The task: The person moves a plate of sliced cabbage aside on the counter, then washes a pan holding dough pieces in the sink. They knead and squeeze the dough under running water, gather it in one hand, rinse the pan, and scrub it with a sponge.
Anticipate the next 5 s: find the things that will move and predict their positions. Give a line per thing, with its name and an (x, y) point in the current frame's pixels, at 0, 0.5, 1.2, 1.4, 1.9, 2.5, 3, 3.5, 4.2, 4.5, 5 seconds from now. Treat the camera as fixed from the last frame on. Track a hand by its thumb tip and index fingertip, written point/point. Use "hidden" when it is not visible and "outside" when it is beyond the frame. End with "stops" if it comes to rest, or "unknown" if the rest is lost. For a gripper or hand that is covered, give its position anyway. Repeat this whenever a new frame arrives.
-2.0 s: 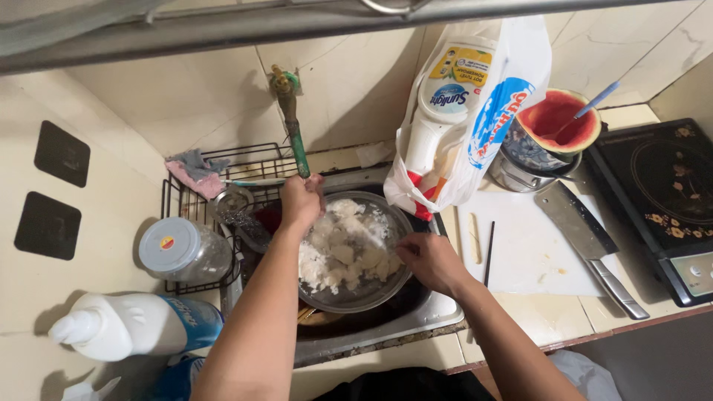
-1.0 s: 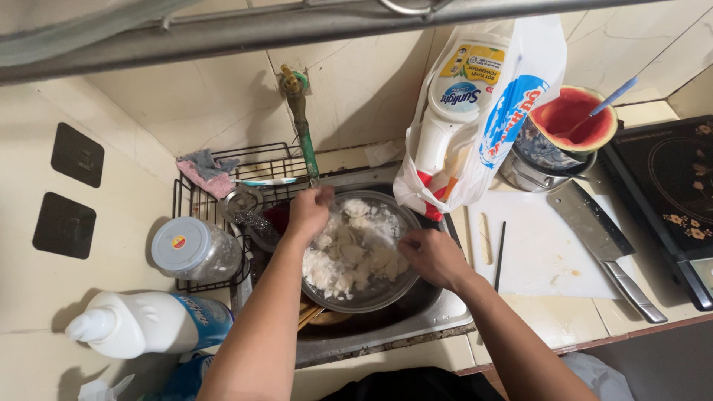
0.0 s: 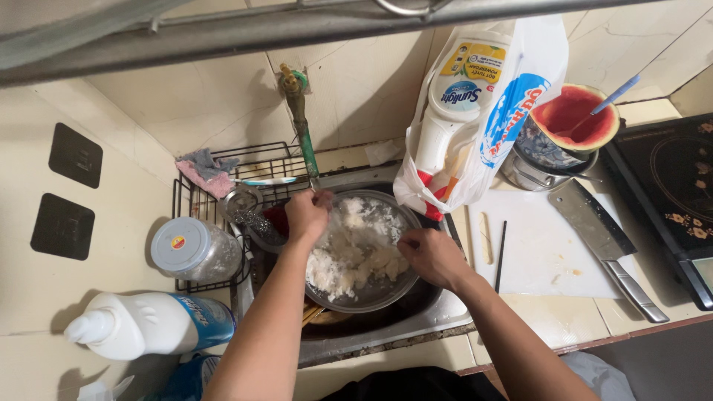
left hand: (325, 201)/(330, 198) (327, 202)/(331, 198) (330, 197)/(330, 196) (331, 200)/(329, 204) (325, 203)/(327, 199) (325, 205)/(323, 208) (326, 211)/(327, 207) (326, 203)/(325, 204) (299, 246)/(298, 244) (278, 269)/(270, 266) (277, 269)/(282, 280)
right hand: (402, 248)/(403, 245) (402, 247)/(403, 244) (406, 245)/(405, 242) (406, 244)/(406, 241) (409, 242)/(411, 241) (411, 246)/(414, 242) (410, 245)/(412, 241) (412, 245)/(413, 242) (434, 218)/(446, 223) (431, 212)/(442, 222) (431, 218)/(438, 211)

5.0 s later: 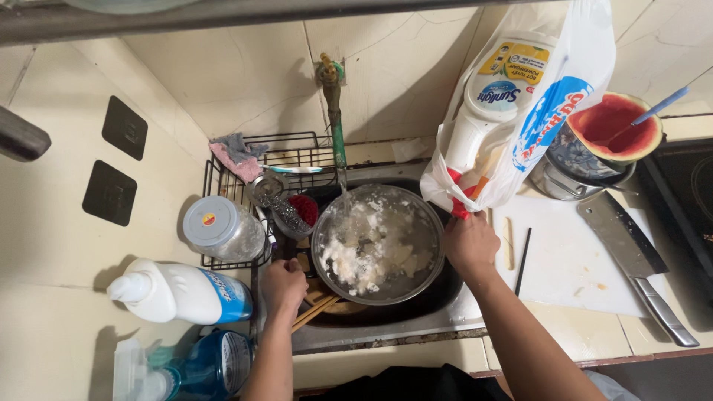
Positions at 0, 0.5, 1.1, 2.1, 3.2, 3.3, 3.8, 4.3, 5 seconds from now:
left hand: (298, 262)/(301, 272) (295, 258)/(304, 274) (294, 257)/(300, 273) (296, 255)/(302, 274) (293, 256)/(283, 264) (295, 254)/(280, 260) (326, 248)/(323, 236) (337, 247)/(344, 225) (338, 239)/(342, 217)
right hand: (454, 221)/(461, 215) (455, 218)/(464, 217) (457, 216)/(462, 219) (457, 218)/(462, 219) (454, 225)/(462, 225) (454, 224)/(462, 228) (452, 224)/(463, 225) (424, 226)/(422, 223) (421, 233)/(413, 224)

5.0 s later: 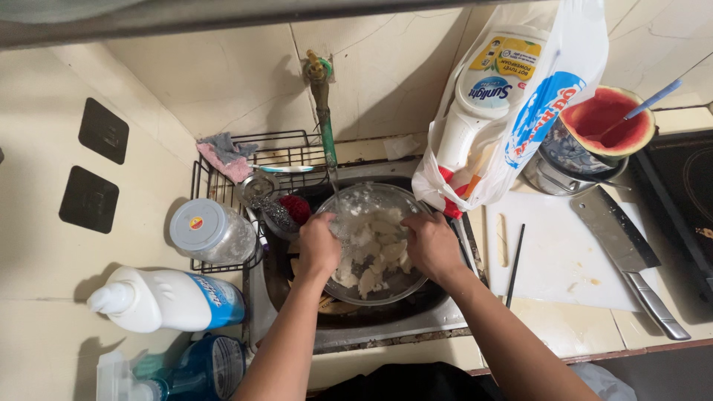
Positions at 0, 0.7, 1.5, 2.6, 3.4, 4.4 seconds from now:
left hand: (329, 239)/(333, 216) (317, 249)/(321, 240) (318, 249)/(319, 246) (285, 254)/(293, 271) (284, 256)/(292, 272) (298, 256)/(288, 250)
right hand: (414, 231)/(405, 222) (414, 238)/(412, 233) (423, 236)/(420, 232) (449, 207)/(457, 202) (451, 216)/(451, 216) (400, 237)/(403, 233)

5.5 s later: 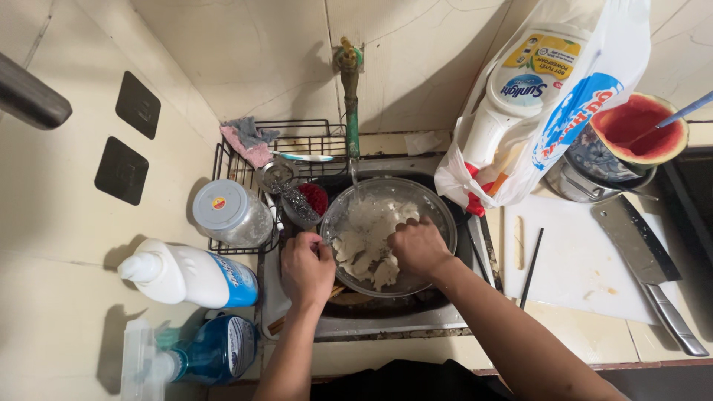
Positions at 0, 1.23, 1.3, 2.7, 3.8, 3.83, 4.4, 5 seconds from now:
pale dough pieces: (373, 243) (391, 246) (391, 247) (397, 247) stops
left hand: (323, 247)/(317, 243) (362, 262)/(372, 245) (361, 262)/(370, 247) (368, 241)/(369, 238) (384, 243)/(378, 207) (385, 244)/(380, 208) (388, 245)/(384, 207) (395, 242)/(375, 212)
right hand: (402, 253)/(398, 248) (409, 268)/(399, 250) (411, 268)/(397, 254) (443, 228)/(447, 231) (447, 235)/(450, 232) (447, 235)/(450, 232) (452, 238)/(454, 232) (460, 230)/(462, 231)

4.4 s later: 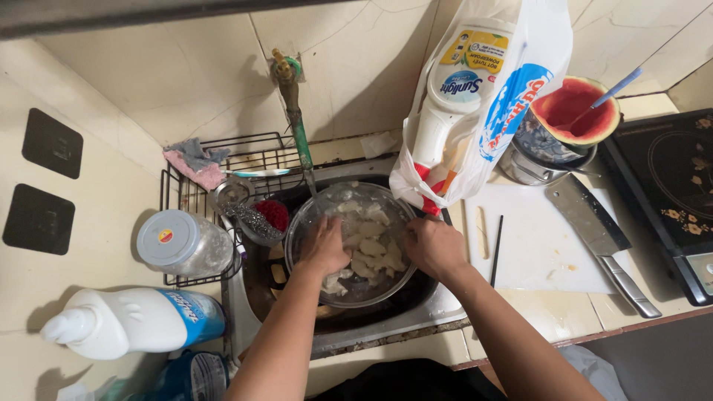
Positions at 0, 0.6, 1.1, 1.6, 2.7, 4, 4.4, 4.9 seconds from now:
pale dough pieces: (363, 246) (362, 252) (359, 257) (360, 255) (364, 263) (351, 253) (361, 259) (362, 260)
left hand: (349, 252)/(341, 215) (355, 249)/(333, 221) (348, 238)/(334, 217) (353, 257)/(354, 235) (368, 254)/(368, 240) (335, 237)/(330, 225) (341, 248)/(357, 222) (339, 257)/(346, 234)
right hand: (407, 237)/(410, 231) (414, 228)/(418, 229) (416, 229)/(418, 228) (417, 236)/(421, 230) (419, 237)/(421, 235) (348, 279)/(353, 246) (387, 245)/(388, 244) (392, 238)/(378, 220)

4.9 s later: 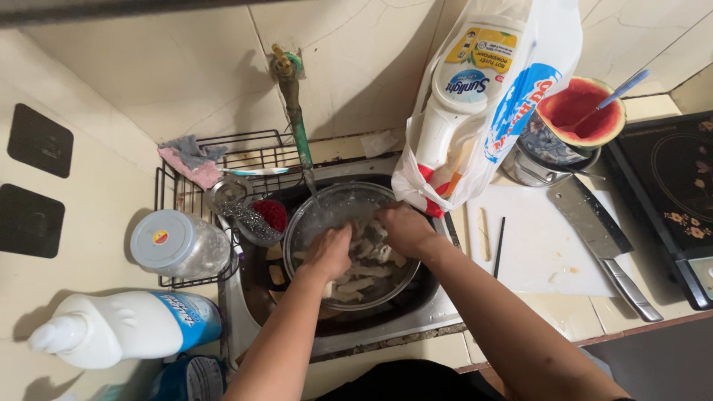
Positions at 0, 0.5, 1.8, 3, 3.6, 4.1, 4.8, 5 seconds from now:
pale dough pieces: (362, 261) (360, 268) (344, 270) (357, 261) (353, 260) (346, 261) (348, 258) (344, 262)
left hand: (339, 258)/(346, 234) (349, 267)/(350, 257) (319, 277)/(339, 236) (343, 258)/(337, 216) (349, 256)/(330, 231) (340, 262)/(334, 239) (334, 265)/(332, 241) (339, 269)/(331, 217)
right hand: (393, 239)/(379, 220) (386, 247)/(382, 237) (348, 283)/(352, 244) (353, 232)/(370, 229) (354, 250)/(371, 247) (358, 281)/(358, 236) (351, 252)/(371, 230) (342, 295)/(336, 223)

